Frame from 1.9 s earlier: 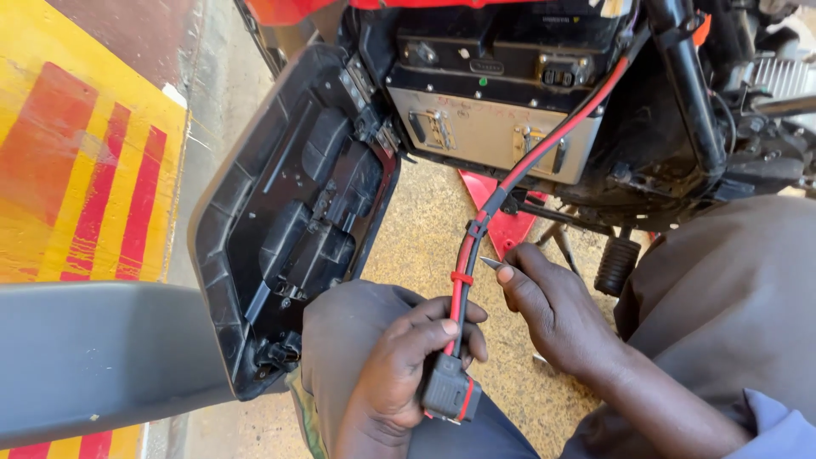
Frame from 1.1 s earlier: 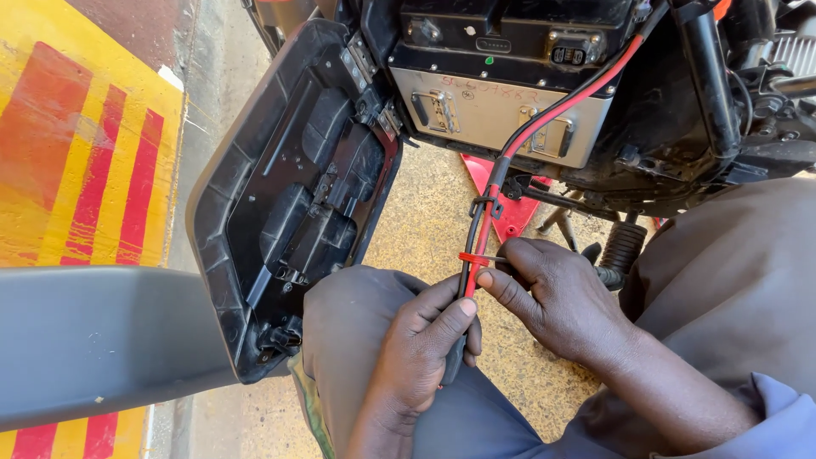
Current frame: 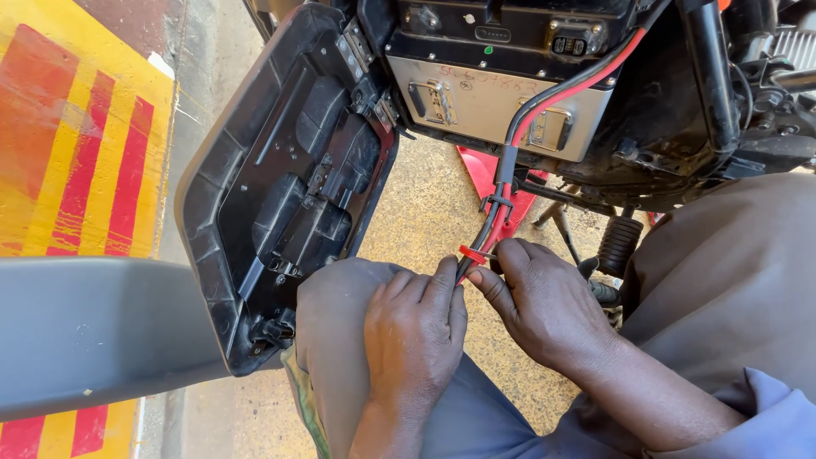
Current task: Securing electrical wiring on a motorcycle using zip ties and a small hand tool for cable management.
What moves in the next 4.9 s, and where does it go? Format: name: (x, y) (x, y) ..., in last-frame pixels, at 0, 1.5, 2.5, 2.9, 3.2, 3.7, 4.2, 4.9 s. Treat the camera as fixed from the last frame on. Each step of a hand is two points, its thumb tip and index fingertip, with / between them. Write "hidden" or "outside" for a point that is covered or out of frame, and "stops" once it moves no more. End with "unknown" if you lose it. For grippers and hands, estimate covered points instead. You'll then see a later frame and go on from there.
red and black cable with plug: (500, 201) (487, 207) (499, 232) (490, 223) (484, 217) (478, 216) stops
small knife with black handle: (495, 258) (495, 263) (532, 298) (501, 236) (494, 252) (491, 265) (492, 271) (499, 267)
left hand: (456, 292)/(449, 259) (464, 305)/(481, 304) (487, 316)/(498, 307) (474, 308)/(488, 303) (464, 296)/(479, 288) stops
right hand: (473, 276)/(507, 279) (481, 276)/(517, 294) (487, 266)/(497, 274) (500, 238)/(493, 269) (500, 256)/(498, 282) (476, 273)/(507, 294) (477, 280)/(513, 302) (491, 277)/(512, 296)

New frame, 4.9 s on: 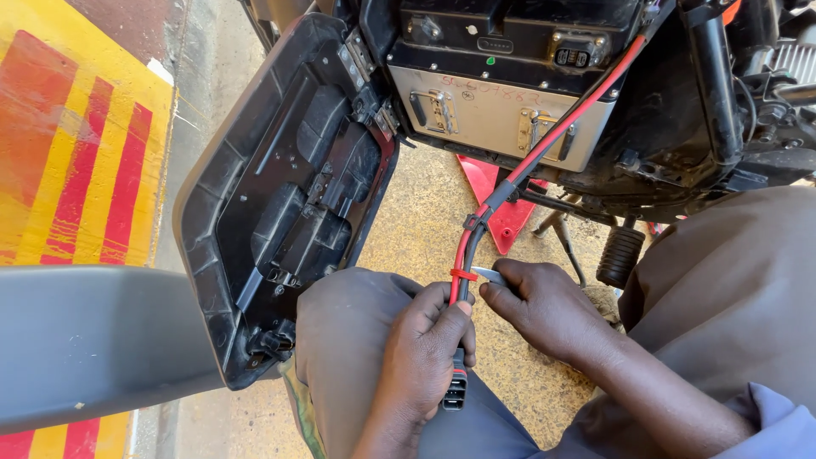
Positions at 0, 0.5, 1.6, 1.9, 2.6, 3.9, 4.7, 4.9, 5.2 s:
red and black cable with plug: (477, 222) (482, 226) (485, 219) (490, 222) (486, 210) (495, 206) (505, 209) (508, 216) (513, 220)
left hand: (462, 307)/(477, 299) (470, 313)/(481, 313) (460, 332)/(470, 291) (462, 326)/(484, 305) (464, 315)/(488, 288) (466, 315)/(474, 273) (446, 297)/(443, 254) (448, 302)/(446, 257) (453, 302)/(449, 260)
right hand: (488, 288)/(509, 307) (486, 293)/(504, 313) (498, 283)/(508, 295) (486, 290)/(506, 298) (483, 287)/(511, 291) (478, 290)/(516, 294) (478, 294)/(515, 295) (474, 293)/(513, 292) (471, 294)/(517, 310)

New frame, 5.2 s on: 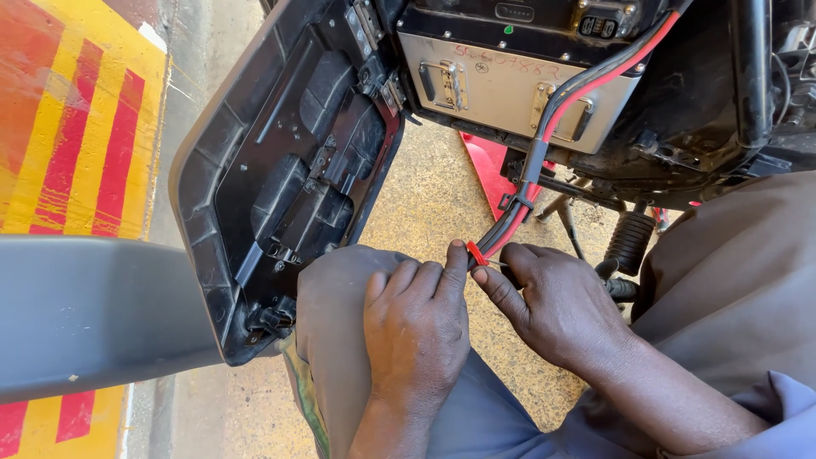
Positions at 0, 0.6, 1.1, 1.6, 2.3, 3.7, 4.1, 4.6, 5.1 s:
red and black cable with plug: (524, 200) (505, 179) (502, 188) (499, 193) (517, 195) (486, 201) (495, 211) stops
small knife with black handle: (504, 265) (522, 249) (507, 255) (500, 261) (512, 262) (510, 265) (508, 268) (508, 273) (503, 283)
left hand: (458, 284)/(455, 240) (461, 283)/(456, 262) (470, 298)/(477, 296) (468, 302)/(474, 304) (475, 304)/(481, 281) (467, 295)/(482, 299) (464, 296)/(487, 297) (489, 301)/(496, 321) (482, 298)/(492, 319)
right hand: (477, 276)/(523, 294) (497, 268)/(515, 282) (485, 274)/(521, 288) (480, 274)/(522, 290) (502, 290)/(531, 296) (495, 286)/(519, 296) (497, 284)/(517, 297) (498, 293)/(513, 301) (504, 317)/(515, 314)

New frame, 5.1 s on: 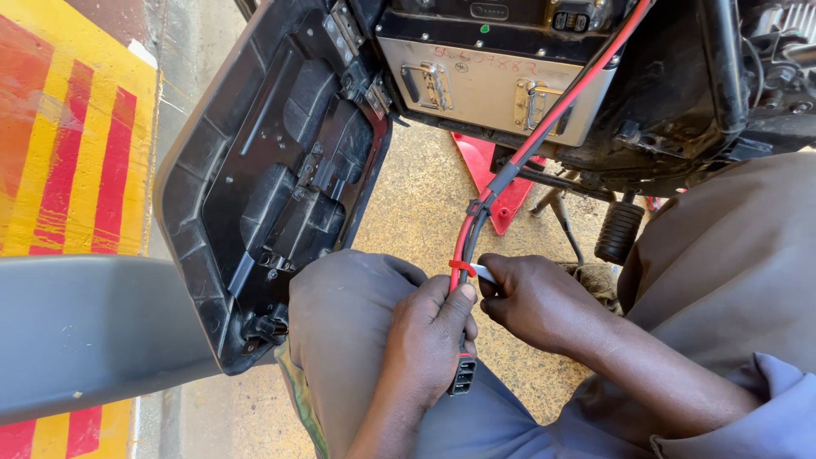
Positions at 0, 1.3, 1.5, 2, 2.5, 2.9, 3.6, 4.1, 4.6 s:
red and black cable with plug: (479, 208) (473, 202) (478, 186) (488, 184) (485, 186) (495, 182) (497, 187) (506, 194) (501, 185)
small knife with black handle: (488, 275) (481, 265) (501, 241) (499, 252) (492, 260) (518, 237) (494, 253) (484, 258) (490, 248)
left hand: (466, 291)/(477, 311) (463, 287)/(476, 294) (460, 294)/(475, 272) (463, 297)/(487, 278) (466, 296)/(485, 282) (470, 297)/(478, 281) (445, 278)/(434, 247) (450, 285)/(444, 251) (457, 284)/(447, 253)
right hand: (490, 309)/(501, 305) (497, 293)/(498, 283) (503, 276)/(502, 262) (504, 280)/(503, 272) (504, 289)/(504, 279) (516, 271)/(512, 259) (499, 278)/(503, 269) (489, 284)/(499, 276) (492, 283)/(497, 272)

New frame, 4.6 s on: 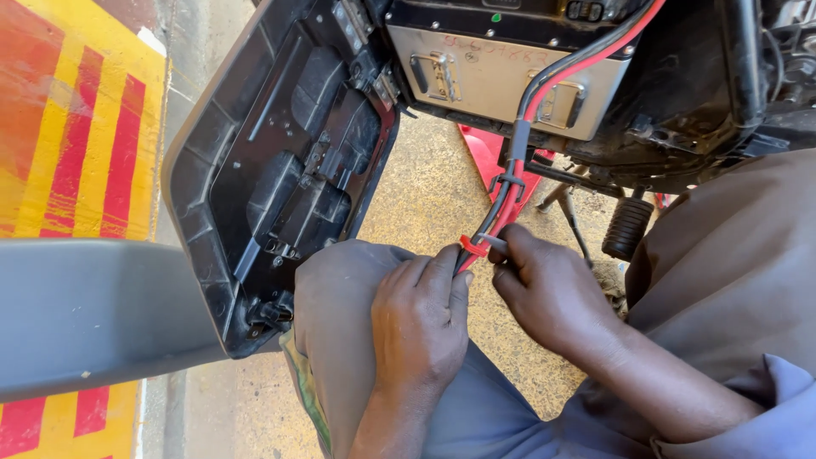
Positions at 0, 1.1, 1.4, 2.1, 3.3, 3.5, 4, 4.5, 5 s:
red and black cable with plug: (511, 180) (474, 173) (494, 174) (481, 169) (486, 194) (486, 191) (490, 197) (487, 200) (486, 181)
small knife with black handle: (498, 244) (503, 247) (501, 241) (526, 230) (490, 259) (491, 256) (489, 256) (485, 267) (499, 243)
left hand: (465, 279)/(455, 247) (460, 282)/(460, 251) (477, 294)/(475, 258) (454, 277)/(461, 244) (475, 289)/(486, 293) (471, 284)/(482, 287) (454, 276)/(479, 290) (463, 288)/(481, 297) (473, 293)/(488, 268)
right hand: (500, 278)/(505, 268) (501, 272)/(505, 266) (506, 264)/(516, 260) (516, 259)/(516, 241) (506, 285)/(506, 275) (503, 283)/(502, 273) (481, 287)/(473, 279) (477, 302)/(476, 300) (502, 272)/(501, 260)

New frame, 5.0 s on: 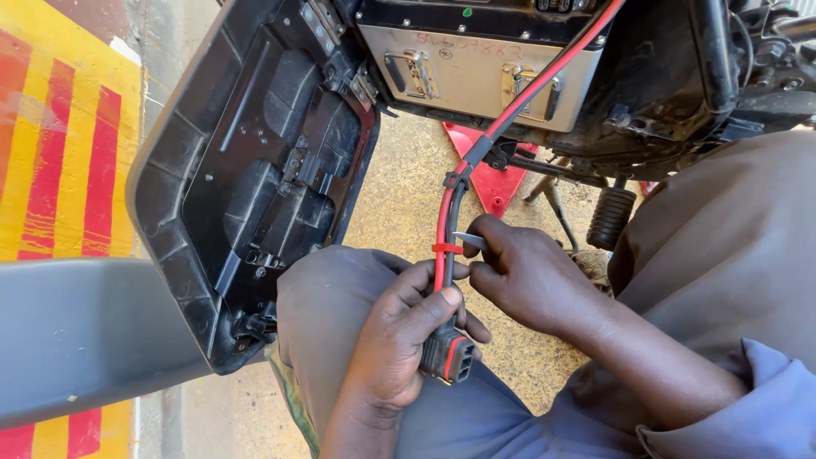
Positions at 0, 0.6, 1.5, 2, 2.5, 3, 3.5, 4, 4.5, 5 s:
red and black cable with plug: (456, 180) (452, 183) (460, 155) (464, 161) (469, 153) (486, 173) (487, 176) (473, 162) (467, 171) (470, 181)
small knife with black handle: (476, 241) (469, 253) (482, 221) (477, 243) (485, 233) (474, 246) (472, 249) (487, 234) (475, 248) (506, 309)
left hand: (449, 295)/(465, 268) (452, 293)/(464, 273) (429, 297)/(446, 245) (436, 282)/(459, 257) (439, 274)/(431, 235) (441, 273)/(430, 249) (446, 276)/(434, 253) (449, 286)/(462, 273) (448, 289)/(467, 278) (443, 296)/(477, 292)
right hand: (480, 271)/(480, 258) (484, 280)/(484, 270) (482, 233)/(484, 253) (458, 262)/(495, 269) (460, 251)/(498, 252) (452, 264)/(496, 267) (454, 262)/(488, 272) (465, 260)/(498, 264) (456, 262)/(501, 276) (481, 231)/(472, 249)

